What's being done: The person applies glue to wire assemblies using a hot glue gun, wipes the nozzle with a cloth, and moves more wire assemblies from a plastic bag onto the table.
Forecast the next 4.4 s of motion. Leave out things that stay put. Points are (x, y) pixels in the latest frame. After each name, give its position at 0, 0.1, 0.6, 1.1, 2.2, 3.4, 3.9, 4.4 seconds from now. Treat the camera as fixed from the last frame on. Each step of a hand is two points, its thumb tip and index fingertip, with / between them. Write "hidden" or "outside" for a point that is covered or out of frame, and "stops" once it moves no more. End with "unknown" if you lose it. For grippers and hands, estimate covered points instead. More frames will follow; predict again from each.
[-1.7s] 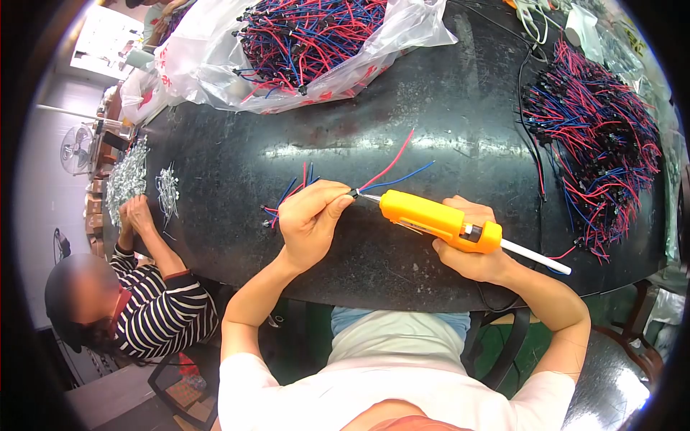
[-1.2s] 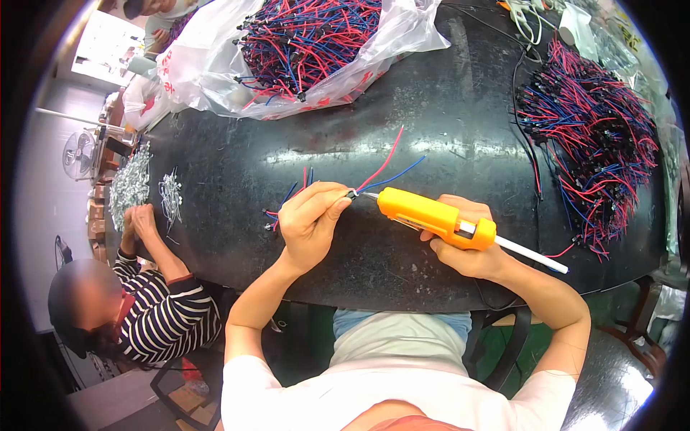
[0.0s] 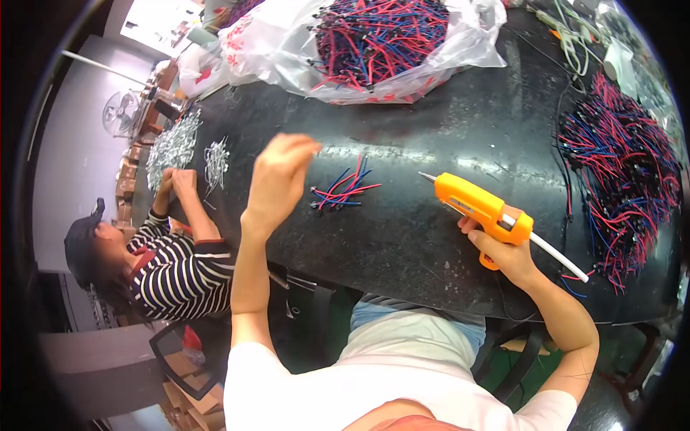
yellow hot glue gun: (482, 207) (482, 207) (480, 213) (472, 223) stops
red and blue wire assembly: hidden hidden (361, 184) (435, 180) stops
left hand: (307, 160)/(316, 143) (305, 189)/(314, 177) (327, 188)/(323, 178) (399, 188)/(398, 175) (402, 193)/(399, 180) stops
right hand: (471, 236)/(468, 226) (471, 235)/(467, 226) (468, 241)/(466, 228) (464, 245)/(472, 239) (467, 244)/(479, 241) stops

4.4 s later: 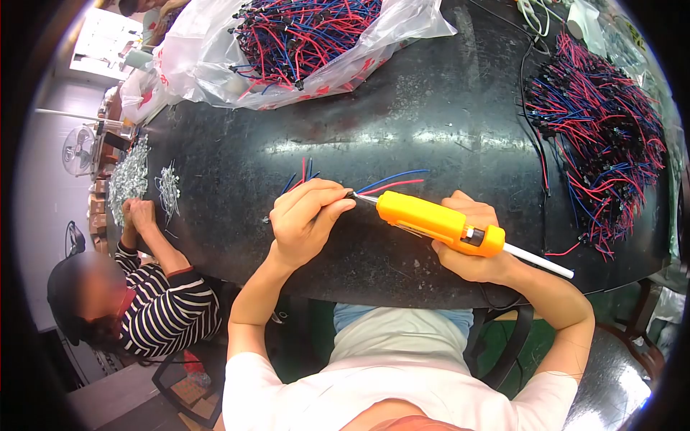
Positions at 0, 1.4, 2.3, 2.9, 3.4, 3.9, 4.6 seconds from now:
yellow hot glue gun: (440, 221) (437, 220) (446, 214) (439, 206) (438, 216) (447, 211) (442, 215)
red and blue wire assembly: (386, 181) (386, 181) (338, 124) hidden hidden hidden hidden
red and blue wire assembly: hidden hidden hidden (284, 200) (271, 201) (387, 178) (387, 184)
left hand: (349, 199)/(342, 192) (341, 194)/(334, 194) (292, 142)/(286, 131) (272, 239)/(261, 229) (251, 228)/(245, 226) (342, 191)/(340, 185) (341, 196)/(339, 191)
right hand: (438, 244)/(451, 241) (436, 247)/(435, 240) (438, 243)/(431, 230) (430, 239)/(422, 221) (428, 246)/(422, 234) (436, 241)/(443, 233) (434, 243)/(445, 234)

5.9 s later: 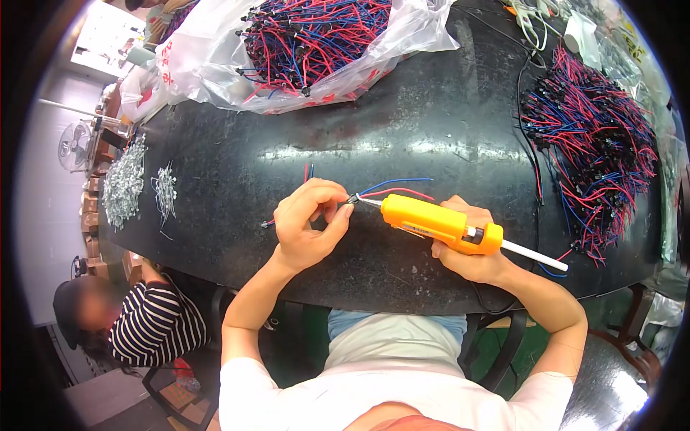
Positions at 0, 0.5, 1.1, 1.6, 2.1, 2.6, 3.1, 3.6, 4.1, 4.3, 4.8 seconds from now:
yellow hot glue gun: (441, 223) (440, 224) (439, 223) (438, 224) (438, 225) (436, 223) (435, 222) (442, 219) (447, 207) (443, 208) (443, 219)
red and blue wire assembly: (388, 187) (390, 188) (384, 198) (394, 195) (394, 193) (382, 183) (380, 180) (367, 173) hidden hidden hidden
red and blue wire assembly: hidden hidden hidden hidden hidden hidden hidden hidden (285, 215) (285, 215) (267, 190)
left hand: (344, 205)/(342, 199) (345, 206)/(343, 198) (341, 200)/(342, 195) (344, 200)/(345, 198) (340, 195)/(345, 198) (332, 182)/(341, 197) (330, 184)/(341, 199) (313, 176)/(321, 188) (214, 108)/(210, 92) (261, 231)/(258, 217) (243, 221)/(232, 213)
right hand: (435, 250)/(444, 243) (435, 251)/(446, 245) (435, 250)/(448, 245) (434, 250)/(448, 245) (434, 248)/(449, 245) (433, 249)/(430, 242) (426, 247)/(429, 239) (436, 256)/(425, 241) (436, 241)/(429, 223) (432, 243)/(425, 227) (431, 252)/(424, 242)

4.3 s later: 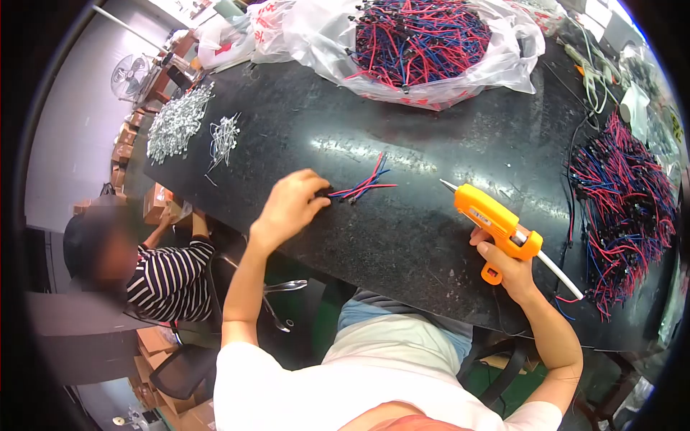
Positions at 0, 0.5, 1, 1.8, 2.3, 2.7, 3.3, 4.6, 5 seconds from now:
yellow hot glue gun: (496, 221) (495, 229) (488, 238) (486, 237) (486, 239) stops
red and blue wire assembly: (357, 187) (348, 161) (453, 199) (456, 202) (454, 199) (452, 196) (450, 194) (448, 208) (448, 207)
left hand: (323, 199)/(325, 185) (319, 180)/(313, 169) (414, 202)/(414, 187) (417, 208)/(417, 193) (417, 206)/(415, 192) (418, 206)/(415, 193) (419, 202)/(417, 193) (420, 198)/(413, 198) (419, 198)/(412, 198)
right hand: (480, 248)/(477, 234) (478, 255)/(475, 245) (475, 258)/(484, 252) (475, 260)/(486, 254) stops

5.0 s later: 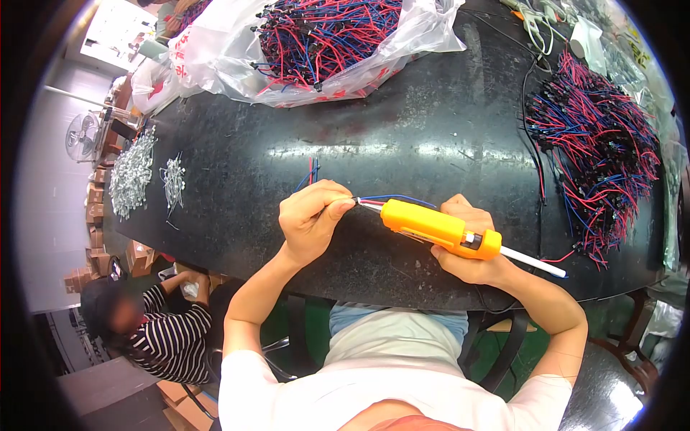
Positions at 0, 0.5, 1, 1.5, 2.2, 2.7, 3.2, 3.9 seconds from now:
yellow hot glue gun: (440, 228) (442, 227) (446, 208) (442, 214) (445, 217) stops
red and blue wire assembly: (394, 198) (373, 179) hidden hidden hidden hidden hidden hidden
red and blue wire assembly: hidden hidden (299, 196) (303, 197) (394, 183) stops
left hand: (354, 200)/(347, 201) (334, 179)/(330, 181) (252, 119)/(246, 103) (283, 215)/(277, 209) (351, 192)/(348, 183) (352, 194)/(349, 186) stops
right hand: (436, 250)/(447, 246) (436, 252)/(431, 246) (438, 242)/(426, 227) (435, 247)/(424, 235) (436, 244)/(440, 236) (435, 244)/(442, 236) (437, 245)/(446, 239) (437, 246)/(446, 240)

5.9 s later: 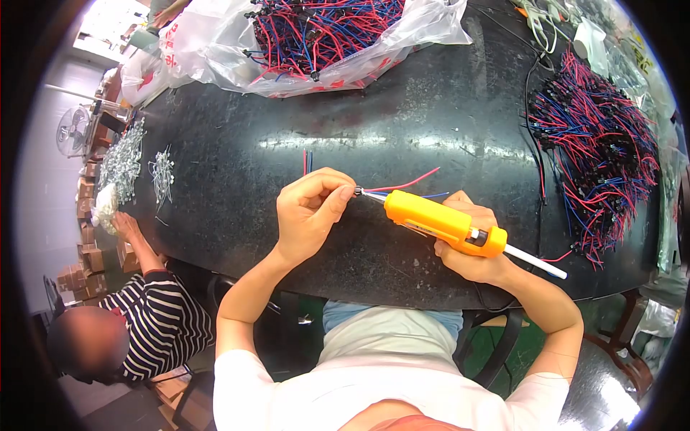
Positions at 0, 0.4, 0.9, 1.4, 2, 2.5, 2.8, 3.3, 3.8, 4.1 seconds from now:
yellow hot glue gun: (444, 222) (442, 224) (446, 219) (446, 208) (444, 220) stops
red and blue wire assembly: hidden (394, 184) (381, 170) hidden hidden hidden hidden hidden hidden hidden
red and blue wire assembly: (308, 165) (308, 165) (308, 165) (308, 165) (371, 173) (401, 185) (404, 185) (404, 185) (403, 176) (401, 175)
right hand: (438, 246)/(450, 242) (434, 247)/(439, 241) (438, 251)/(429, 242) (436, 243)/(424, 222) (434, 250)/(428, 241) (434, 243)/(442, 237) stops

